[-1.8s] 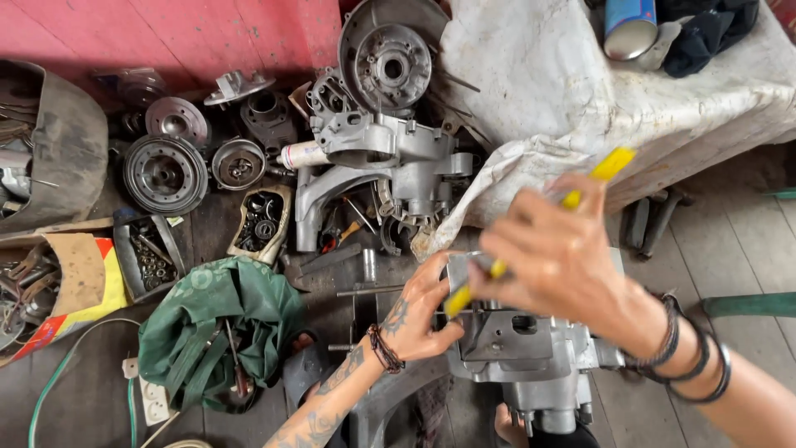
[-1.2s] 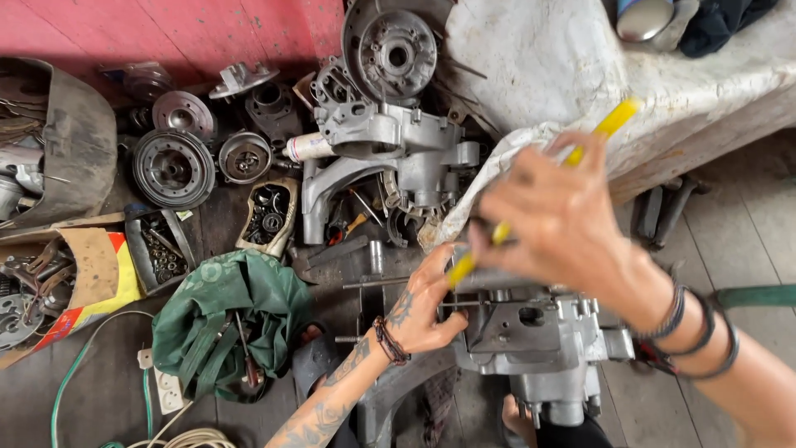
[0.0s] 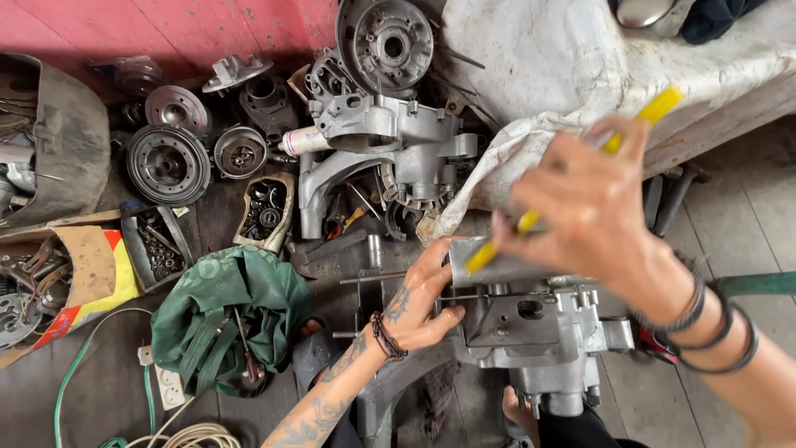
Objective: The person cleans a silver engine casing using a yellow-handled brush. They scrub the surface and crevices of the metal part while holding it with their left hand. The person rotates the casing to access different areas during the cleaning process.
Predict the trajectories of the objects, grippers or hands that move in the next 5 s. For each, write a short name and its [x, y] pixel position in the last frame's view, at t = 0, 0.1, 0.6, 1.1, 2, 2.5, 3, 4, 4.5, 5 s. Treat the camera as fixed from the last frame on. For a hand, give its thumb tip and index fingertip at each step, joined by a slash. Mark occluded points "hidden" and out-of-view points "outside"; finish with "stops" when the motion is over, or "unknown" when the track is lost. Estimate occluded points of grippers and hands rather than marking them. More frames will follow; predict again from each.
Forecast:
yellow-handled wire brush: [572, 182] [542, 231] [550, 223] [550, 207] [546, 168] [597, 177] [628, 178] [629, 176] [635, 183] [585, 187]
left hand: [464, 302]/[488, 257] [462, 296]/[479, 271] [460, 299]/[485, 264] [459, 307]/[484, 258] [464, 296]/[482, 252] [460, 307]/[480, 262] [461, 306]/[477, 262] [463, 304]/[450, 290] [467, 299]/[481, 262] [460, 308]/[485, 262]
right hand: [492, 200]/[520, 200] [473, 249]/[503, 260] [478, 243]/[500, 249] [473, 224]/[500, 223] [472, 185]/[497, 184] [513, 193]/[547, 200] [547, 186]/[578, 192] [565, 184]/[585, 194] [565, 189]/[587, 201] [517, 195]/[543, 211]

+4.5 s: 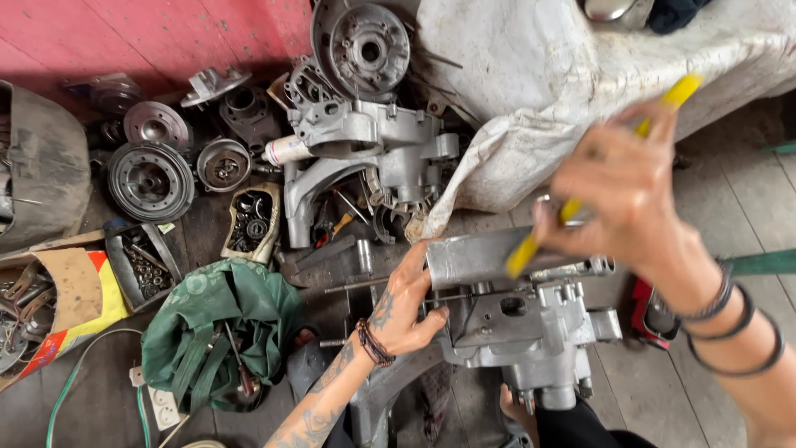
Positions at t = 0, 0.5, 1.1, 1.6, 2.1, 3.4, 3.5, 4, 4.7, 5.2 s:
yellow-handled wire brush: [602, 178] [555, 185] [522, 204] [488, 203] [485, 197] [622, 211] [638, 216] [640, 239] [643, 241] [662, 243]
left hand: [449, 300]/[462, 263] [443, 310]/[466, 263] [441, 311]/[461, 274] [436, 308]/[454, 281] [440, 311]/[445, 291] [447, 294]/[461, 267] [446, 295]/[463, 263] stops
right hand: [536, 187]/[559, 198] [490, 195]/[517, 210] [454, 236]/[478, 234] [422, 250]/[446, 237] [419, 246]/[439, 233] [530, 215]/[568, 218] [563, 208]/[591, 223] [596, 225]/[614, 250] [603, 218]/[617, 250] [614, 205]/[627, 251]

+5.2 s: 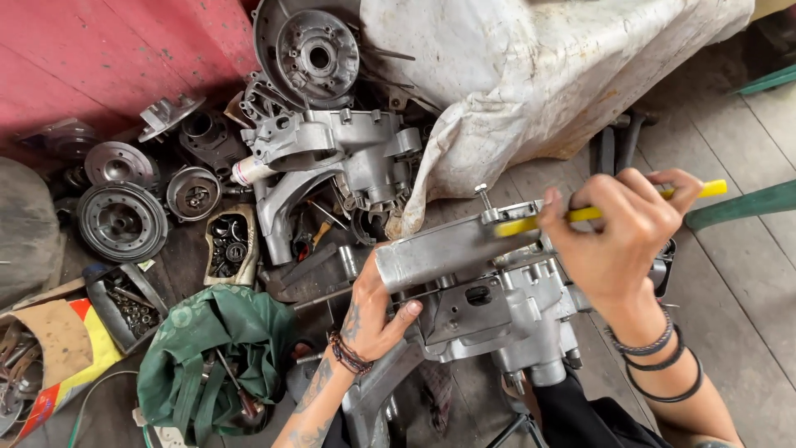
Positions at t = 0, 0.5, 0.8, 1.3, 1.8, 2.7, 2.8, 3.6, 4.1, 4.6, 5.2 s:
yellow-handled wire brush: [607, 209] [598, 228] [559, 239] [601, 193] [616, 197] [606, 147] [607, 138] [632, 153] [594, 178] [641, 186] [591, 248]
right hand: [555, 179]/[576, 222] [549, 195]/[563, 235] [518, 223]/[525, 251] [569, 179]/[575, 205] [590, 182]/[597, 214] [550, 186]/[568, 198] [556, 166]/[577, 186] [565, 180]/[584, 200] [547, 172]/[555, 203] [584, 159]/[623, 201] [535, 253]/[539, 255]

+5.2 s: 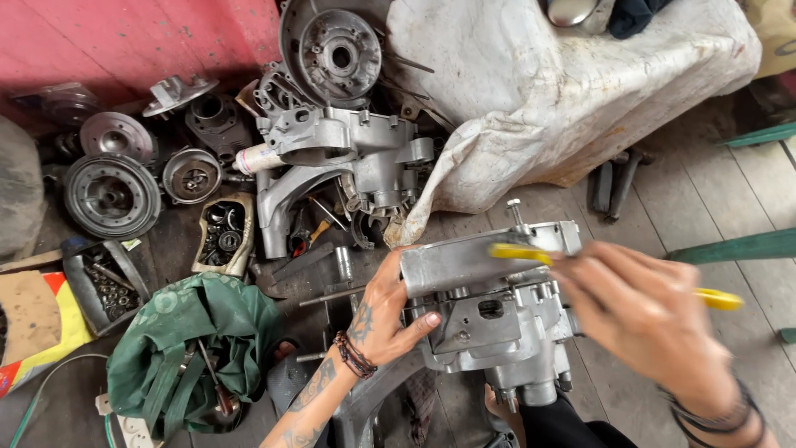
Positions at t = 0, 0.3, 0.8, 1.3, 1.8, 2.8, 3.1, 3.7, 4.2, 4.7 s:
yellow-handled wire brush: [614, 275] [612, 274] [583, 255] [531, 307] [634, 285] [611, 288] [623, 288] [602, 284] [642, 291] [639, 292]
left hand: [436, 314]/[444, 260] [437, 314]/[446, 261] [413, 326]/[446, 266] [409, 329]/[445, 267] [418, 317]/[446, 258] [418, 295]/[429, 268] [416, 297]/[420, 272] stops
right hand: [557, 274]/[560, 276] [555, 272]/[563, 270] [517, 265]/[526, 259] [484, 317]/[499, 323] [561, 285]/[574, 295] [526, 279]/[547, 305] [538, 279]/[558, 307] [525, 278]/[552, 304] [547, 277]/[571, 303] [548, 277]/[574, 299]

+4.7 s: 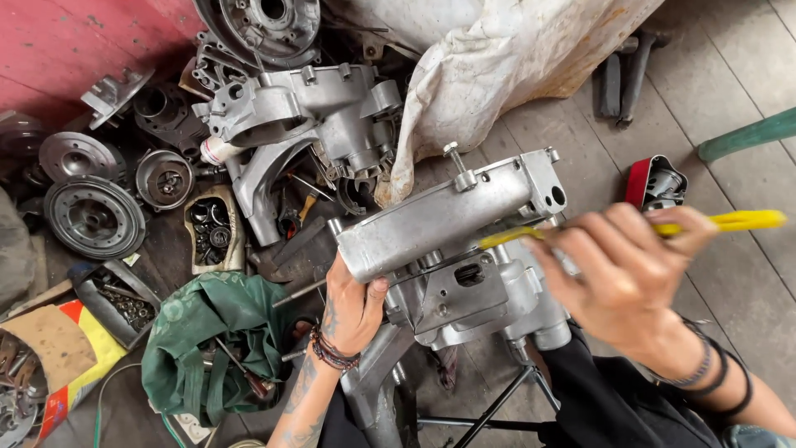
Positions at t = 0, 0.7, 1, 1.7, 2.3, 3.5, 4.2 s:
yellow-handled wire brush: [629, 230] [598, 239] [591, 249] [553, 250] [593, 240] [628, 210] [667, 68]
left hand: [379, 280]/[389, 241] [382, 277]/[384, 234] [379, 281]/[389, 241] [380, 278]/[393, 232] [381, 280]/[389, 227] [406, 279]/[391, 253] [402, 281]/[377, 247]
right hand: [521, 231]/[555, 249] [490, 247]/[520, 268] [477, 248]/[514, 279] [455, 256]/[501, 288] [523, 237]/[527, 259] [562, 212]/[573, 212] [552, 141]/[582, 117]

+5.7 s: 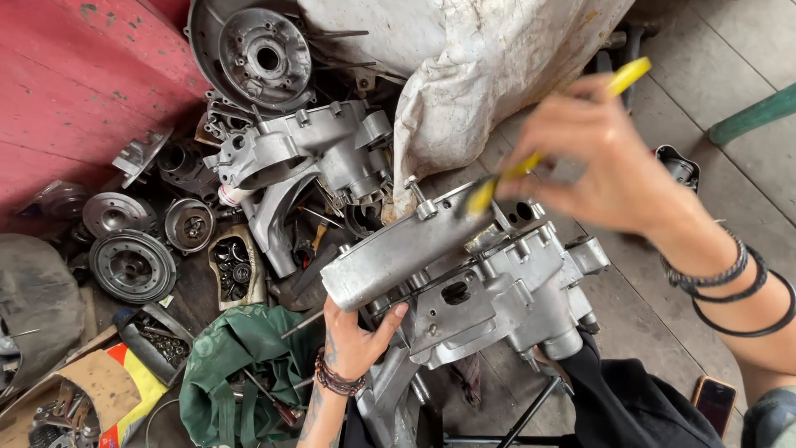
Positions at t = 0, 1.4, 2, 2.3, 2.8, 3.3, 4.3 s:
yellow-handled wire brush: [557, 136] [577, 182] [576, 175] [573, 154] [593, 191] [596, 188] [565, 96]
left hand: [402, 306]/[376, 274] [402, 310]/[374, 275] [391, 312]/[356, 278] [395, 310]/[362, 277] [396, 310]/[357, 270] [399, 308]/[369, 274] [415, 307]/[390, 275]
right hand: [497, 193]/[506, 178] [544, 208]/[547, 204] [526, 194]/[546, 199] [519, 169]/[542, 172] [554, 217]/[572, 215] [555, 212]/[565, 213] [534, 158]/[526, 136]

